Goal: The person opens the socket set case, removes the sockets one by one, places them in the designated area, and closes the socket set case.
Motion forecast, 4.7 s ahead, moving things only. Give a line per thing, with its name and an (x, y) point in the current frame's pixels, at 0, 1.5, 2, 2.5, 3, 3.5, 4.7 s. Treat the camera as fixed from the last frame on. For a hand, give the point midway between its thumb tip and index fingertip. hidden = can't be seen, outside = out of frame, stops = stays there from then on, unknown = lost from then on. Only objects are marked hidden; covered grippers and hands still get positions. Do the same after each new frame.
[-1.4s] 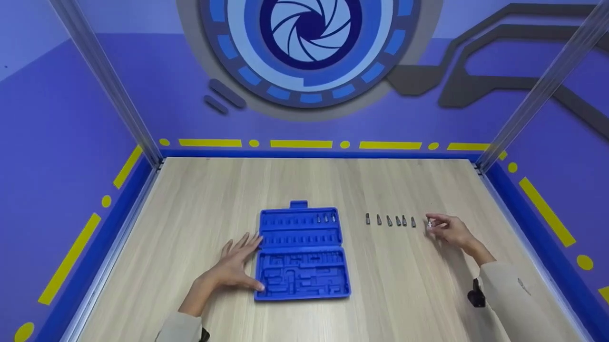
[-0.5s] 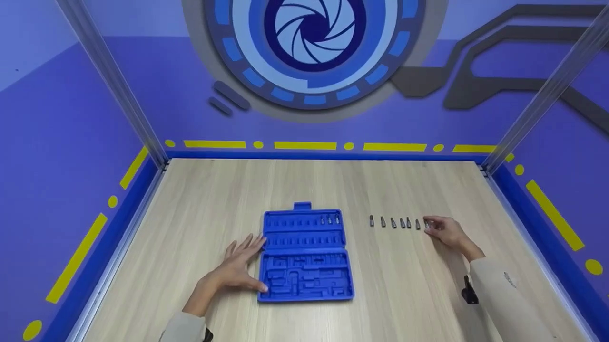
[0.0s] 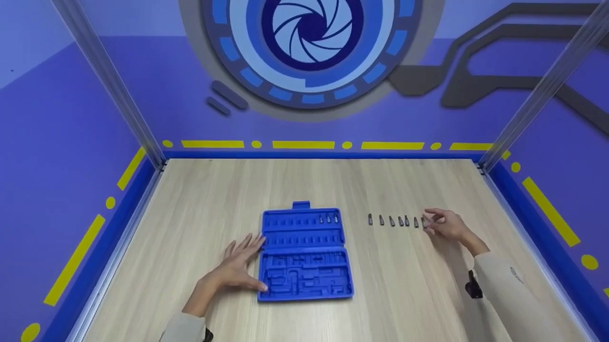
small metal bit socket: (321, 219) (321, 219) (322, 219) (322, 218) (322, 217) (322, 216) (357, 209)
right hand: (429, 221) (336, 214) (325, 220) (324, 221) (324, 221) (327, 221) (360, 211)

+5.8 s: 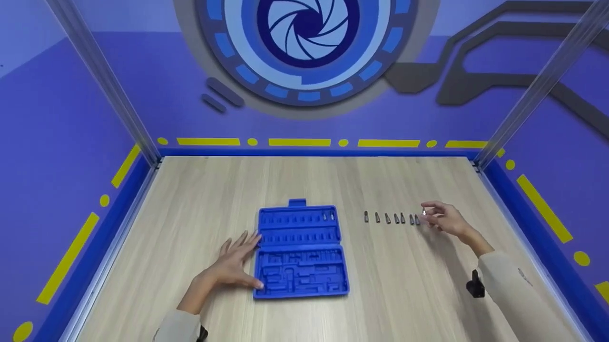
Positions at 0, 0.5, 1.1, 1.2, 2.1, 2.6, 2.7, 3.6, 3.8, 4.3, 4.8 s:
right hand: (424, 214) (433, 220) (423, 222) (423, 222) (406, 213) (375, 216) (365, 218) (328, 218) stops

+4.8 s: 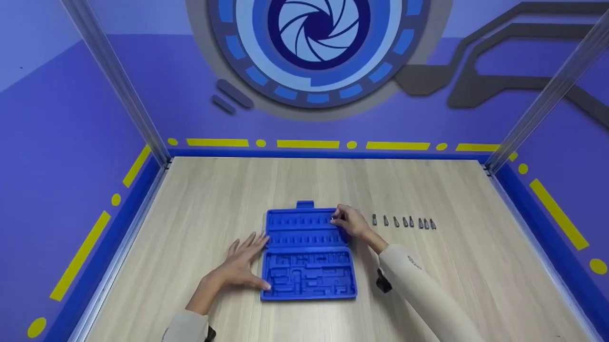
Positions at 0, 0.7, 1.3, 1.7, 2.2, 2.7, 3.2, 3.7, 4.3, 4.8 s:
small metal bit socket: (334, 218) (345, 209) (359, 209) (370, 209) (403, 211) (436, 221) (445, 226) stops
right hand: (337, 223) (348, 213) (362, 212) (370, 213) (403, 214) (435, 224) (446, 230) (444, 228) (443, 226) (414, 217)

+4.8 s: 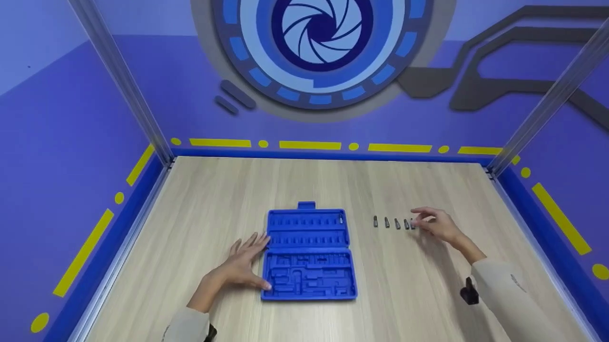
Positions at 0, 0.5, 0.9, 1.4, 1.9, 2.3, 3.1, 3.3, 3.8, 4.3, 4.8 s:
small metal bit socket: (341, 220) (341, 220) (341, 220) (343, 219) (342, 219) (343, 217) (342, 218) (342, 217) (343, 218) (346, 208) (355, 207)
right hand: (415, 220) (373, 221) (352, 224) (345, 222) (344, 220) (344, 222) (343, 221) (343, 222) (343, 222) (347, 211) (356, 211)

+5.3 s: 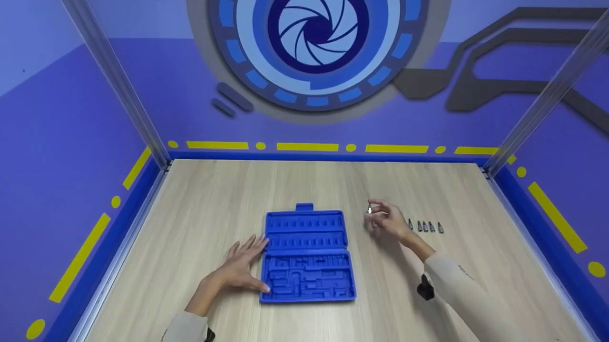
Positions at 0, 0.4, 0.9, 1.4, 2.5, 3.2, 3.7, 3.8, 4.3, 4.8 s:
small metal bit socket: (369, 208) (395, 207) (429, 210) (454, 220) (451, 228) stops
right hand: (372, 213) (398, 211) (430, 212) (454, 223) (452, 230) (446, 225) (411, 224) (404, 226) (378, 229) (356, 230)

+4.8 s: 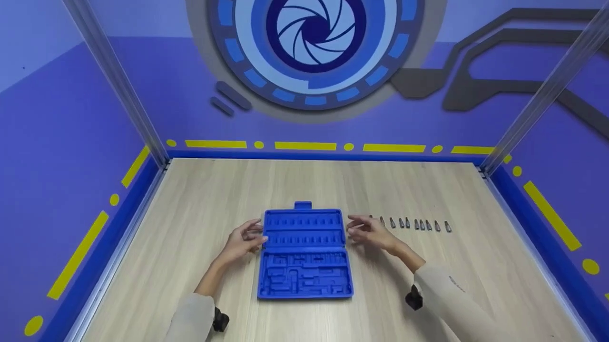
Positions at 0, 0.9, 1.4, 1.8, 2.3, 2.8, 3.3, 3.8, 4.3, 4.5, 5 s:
blue plastic socket case: (304, 253) (304, 248) (304, 228) (305, 234) (305, 242) (305, 243) (306, 232) (307, 228) stops
left hand: (267, 232) (264, 225) (270, 209) (268, 210) (271, 234) (273, 246) (275, 236) (282, 227) stops
right hand: (354, 228) (345, 223) (347, 201) (349, 205) (349, 234) (347, 248) (348, 237) (333, 230) (315, 232) stops

